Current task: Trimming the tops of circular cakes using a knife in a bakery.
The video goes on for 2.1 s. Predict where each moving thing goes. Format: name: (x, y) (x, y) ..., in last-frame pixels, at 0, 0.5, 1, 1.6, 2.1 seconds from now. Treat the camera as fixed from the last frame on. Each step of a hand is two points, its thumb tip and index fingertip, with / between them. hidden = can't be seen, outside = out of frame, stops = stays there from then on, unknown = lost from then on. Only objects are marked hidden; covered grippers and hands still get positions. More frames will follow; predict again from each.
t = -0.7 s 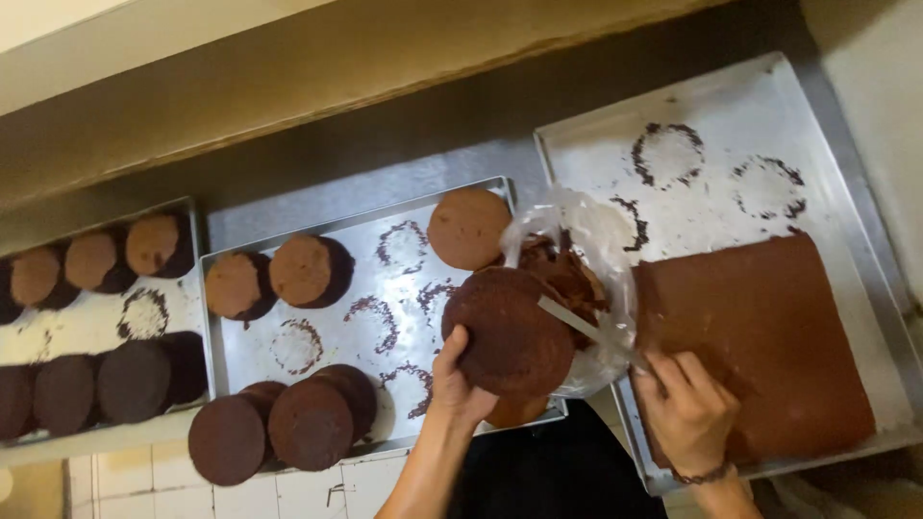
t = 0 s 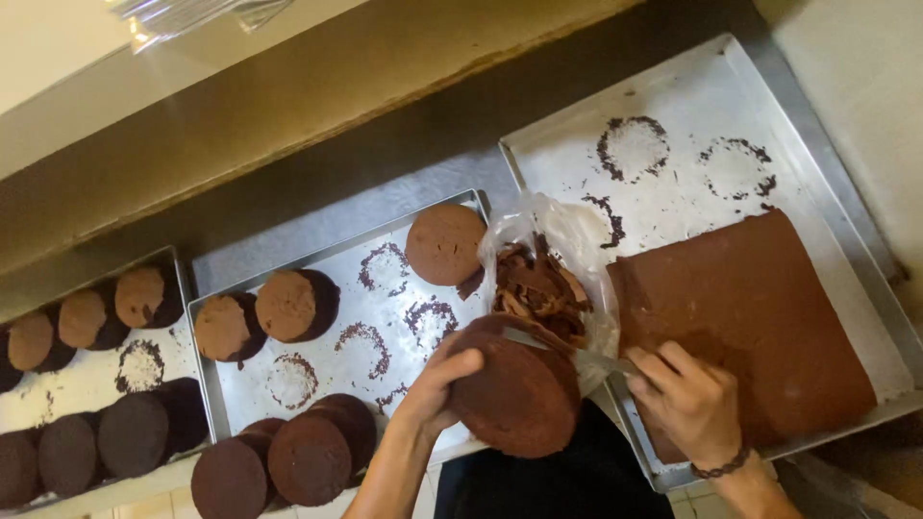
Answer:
round chocolate cake: (513, 386) (523, 394) (542, 295) (497, 326) (523, 367)
long metal knife: (580, 355) (511, 321) (535, 318) (565, 315) (536, 321)
left hand: (474, 354)/(501, 324) (518, 357)/(537, 340) (497, 326)/(510, 287) (440, 307)/(487, 279) (473, 330)/(506, 300)
right hand: (628, 373)/(634, 353) (590, 364)/(582, 322) (528, 314)/(534, 308) (611, 328)/(622, 309) (608, 331)/(609, 310)

